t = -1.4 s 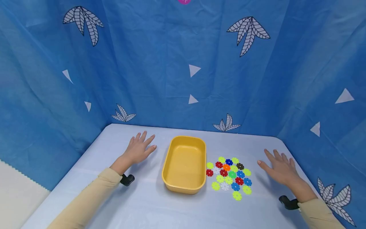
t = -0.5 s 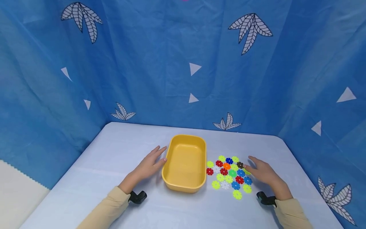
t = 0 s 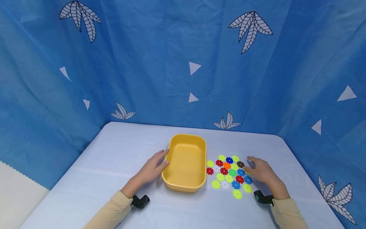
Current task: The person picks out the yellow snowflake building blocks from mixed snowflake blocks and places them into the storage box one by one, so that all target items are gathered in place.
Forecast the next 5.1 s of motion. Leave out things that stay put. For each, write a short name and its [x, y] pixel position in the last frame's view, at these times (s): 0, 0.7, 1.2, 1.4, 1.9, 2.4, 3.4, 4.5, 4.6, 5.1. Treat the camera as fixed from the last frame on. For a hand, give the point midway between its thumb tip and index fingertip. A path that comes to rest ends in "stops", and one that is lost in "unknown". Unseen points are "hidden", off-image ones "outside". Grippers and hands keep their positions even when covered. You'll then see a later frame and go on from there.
yellow snowflake block: [248, 172] [248, 172] [247, 169] [247, 169] [247, 168] [248, 169] [247, 168] [243, 165] [243, 165] [239, 165]

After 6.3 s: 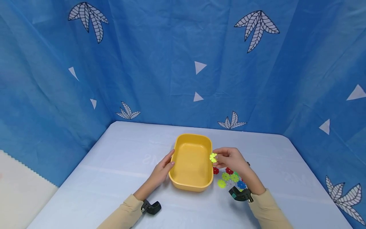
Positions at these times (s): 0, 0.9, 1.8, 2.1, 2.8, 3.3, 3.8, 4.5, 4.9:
yellow snowflake block: [213, 158] [188, 162] [182, 171] [183, 172] [183, 172] [179, 174] stops
right hand: [215, 156] [189, 161] [182, 170] [182, 171] [182, 171] [181, 168] [181, 169] [181, 166] [194, 153]

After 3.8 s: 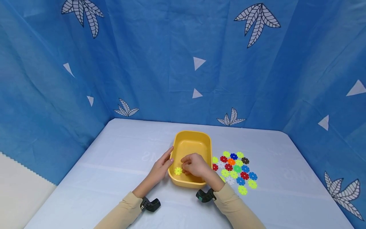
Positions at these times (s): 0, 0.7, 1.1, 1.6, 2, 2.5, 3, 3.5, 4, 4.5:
right hand: [180, 167] [180, 164] [193, 151] [225, 139] [240, 144] [243, 151] [242, 156] stops

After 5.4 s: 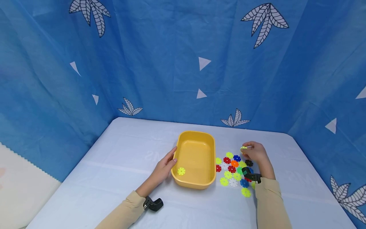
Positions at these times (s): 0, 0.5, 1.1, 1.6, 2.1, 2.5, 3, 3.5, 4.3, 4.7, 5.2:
yellow snowflake block: [244, 148] [240, 147] [230, 145] [218, 146] [203, 152] [192, 158] [188, 162] [189, 169] [189, 174] stops
right hand: [244, 150] [241, 146] [231, 143] [219, 144] [203, 150] [191, 158] [186, 162] [186, 168] stops

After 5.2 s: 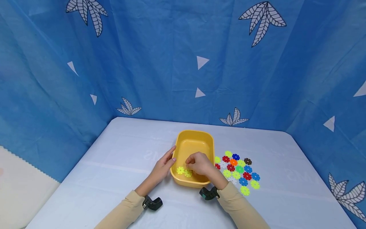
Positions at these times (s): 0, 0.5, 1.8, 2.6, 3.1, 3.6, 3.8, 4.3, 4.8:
right hand: [185, 168] [185, 167] [230, 141] [233, 148] [229, 153] stops

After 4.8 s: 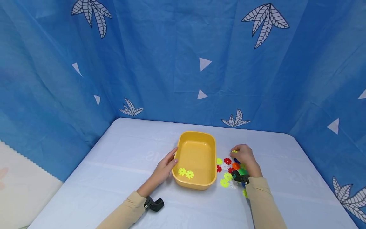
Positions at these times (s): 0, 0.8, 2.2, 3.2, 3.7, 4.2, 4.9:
yellow snowflake block: [234, 151] [235, 147] [214, 148] [198, 161] [192, 164] stops
right hand: [232, 155] [232, 149] [215, 146] [197, 159] [191, 163] stops

